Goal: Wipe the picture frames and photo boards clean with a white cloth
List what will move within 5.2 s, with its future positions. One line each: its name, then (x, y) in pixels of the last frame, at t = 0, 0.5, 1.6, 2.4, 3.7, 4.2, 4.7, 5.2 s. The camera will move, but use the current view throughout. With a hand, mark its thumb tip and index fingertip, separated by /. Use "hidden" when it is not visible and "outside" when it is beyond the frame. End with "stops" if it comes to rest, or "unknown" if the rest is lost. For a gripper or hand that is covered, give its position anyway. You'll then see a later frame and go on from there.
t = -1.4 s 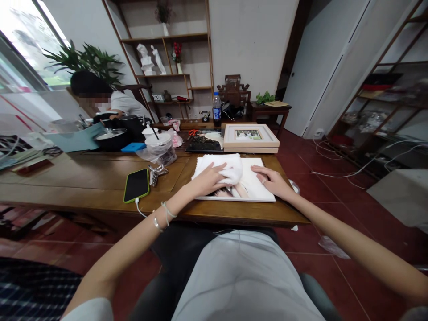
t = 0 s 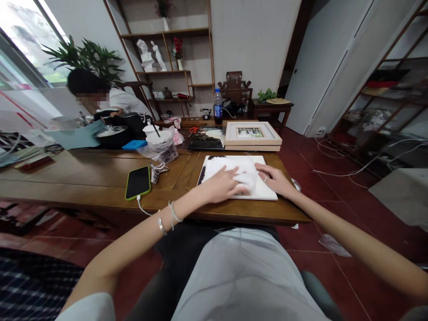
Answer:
white cloth: (229, 174) (230, 174) (249, 196) (251, 158) (219, 174) (216, 158) (215, 194) (218, 157)
left hand: (244, 191)/(246, 190) (243, 193)/(242, 190) (269, 223)/(260, 215) (268, 161)/(257, 163) (225, 191)/(227, 190) (223, 172)/(224, 170) (219, 216)/(224, 214) (229, 173)/(230, 168)

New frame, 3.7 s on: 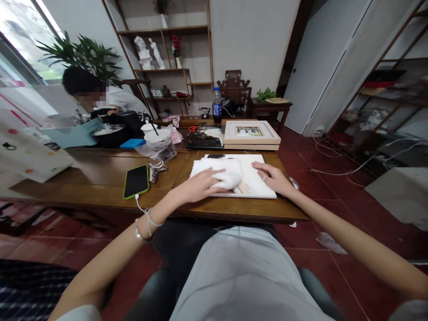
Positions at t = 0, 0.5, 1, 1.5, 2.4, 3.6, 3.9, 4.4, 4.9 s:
white cloth: (218, 172) (215, 156) (214, 192) (217, 156) (223, 170) (229, 171) (227, 157) (246, 195) (226, 159)
left hand: (224, 190)/(226, 189) (222, 170)/(223, 169) (218, 214)/(222, 212) (228, 171)/(229, 166) (234, 188)/(237, 185) (242, 189)/(245, 184) (245, 171)/(245, 164) (263, 217)/(259, 213) (247, 169)/(243, 165)

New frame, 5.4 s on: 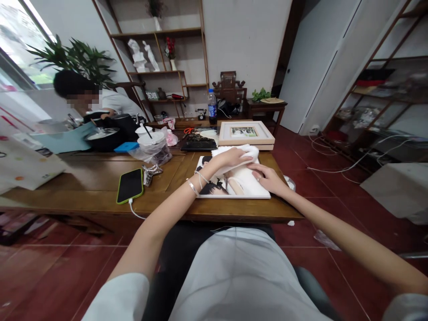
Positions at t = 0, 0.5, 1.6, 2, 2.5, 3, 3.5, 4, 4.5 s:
white cloth: (237, 157) (204, 155) (210, 154) (210, 170) (213, 169) (211, 157) (226, 190) (216, 156) (229, 174)
left hand: (254, 158)/(244, 162) (219, 163)/(218, 161) (222, 164)/(224, 160) (221, 184)/(223, 183) (224, 188)/(224, 181) (221, 171)/(224, 165) (235, 216)/(239, 209) (231, 170)/(230, 164) (246, 193)/(245, 187)

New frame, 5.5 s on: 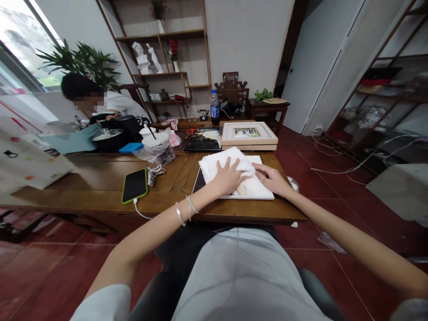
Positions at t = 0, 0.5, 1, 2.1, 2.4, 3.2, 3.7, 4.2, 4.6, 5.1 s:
white cloth: (226, 165) (240, 186) (242, 158) (217, 165) (226, 192) (209, 164) (220, 192) (219, 156) (226, 178) (224, 168)
left hand: (247, 178)/(245, 174) (264, 207)/(257, 201) (256, 155)/(251, 154) (228, 180)/(230, 177) (236, 215)/(241, 210) (220, 180)/(223, 176) (227, 214)/(232, 210) (229, 169)/(230, 164) (236, 200)/(240, 196) (235, 184)/(237, 179)

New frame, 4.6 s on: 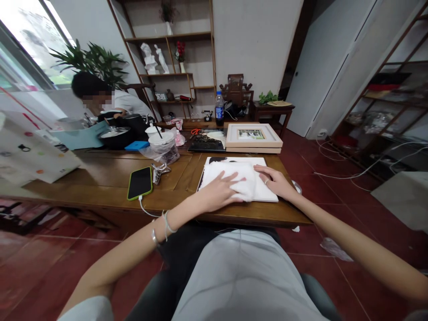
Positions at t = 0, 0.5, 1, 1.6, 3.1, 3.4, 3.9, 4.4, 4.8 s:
white cloth: (230, 179) (228, 169) (229, 168) (230, 171) (250, 159) (228, 157) (219, 157) (229, 163) (211, 155)
left hand: (240, 201)/(243, 197) (239, 186)/(241, 181) (245, 186)/(246, 180) (248, 188)/(248, 181) (266, 163)/(257, 164) (240, 164)/(234, 166) (235, 167)/(235, 165) (243, 176)/(243, 175) (224, 166)/(226, 163)

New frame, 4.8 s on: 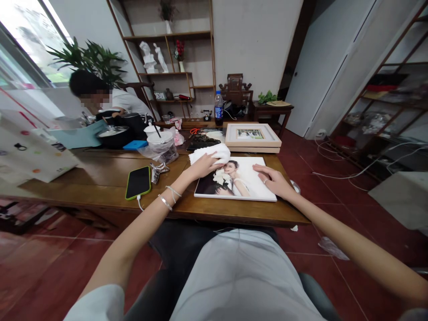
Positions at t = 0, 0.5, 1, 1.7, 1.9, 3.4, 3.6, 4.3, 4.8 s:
white cloth: (211, 155) (215, 181) (216, 167) (243, 185) (245, 190) (181, 169) (184, 170) (189, 169) (187, 166)
wedding photo board: (235, 177) (235, 177) (235, 177) (235, 177) (235, 177) (236, 177) (244, 181) (258, 187) (275, 153)
left hand: (223, 166)/(225, 163) (225, 201)/(230, 200) (226, 181)/(229, 180) (259, 209)/(257, 202) (261, 214)/(259, 207) (189, 178)/(198, 172) (191, 176)/(199, 171) (197, 176)/(203, 167) (193, 173)/(199, 163)
right hand: (259, 175)/(252, 170) (259, 175)/(252, 170) (259, 175)/(252, 169) (261, 178)/(252, 170) (262, 175)/(253, 169) (217, 207)/(218, 184) (220, 219)/(222, 188) (255, 213)/(233, 196) (305, 149)/(304, 142)

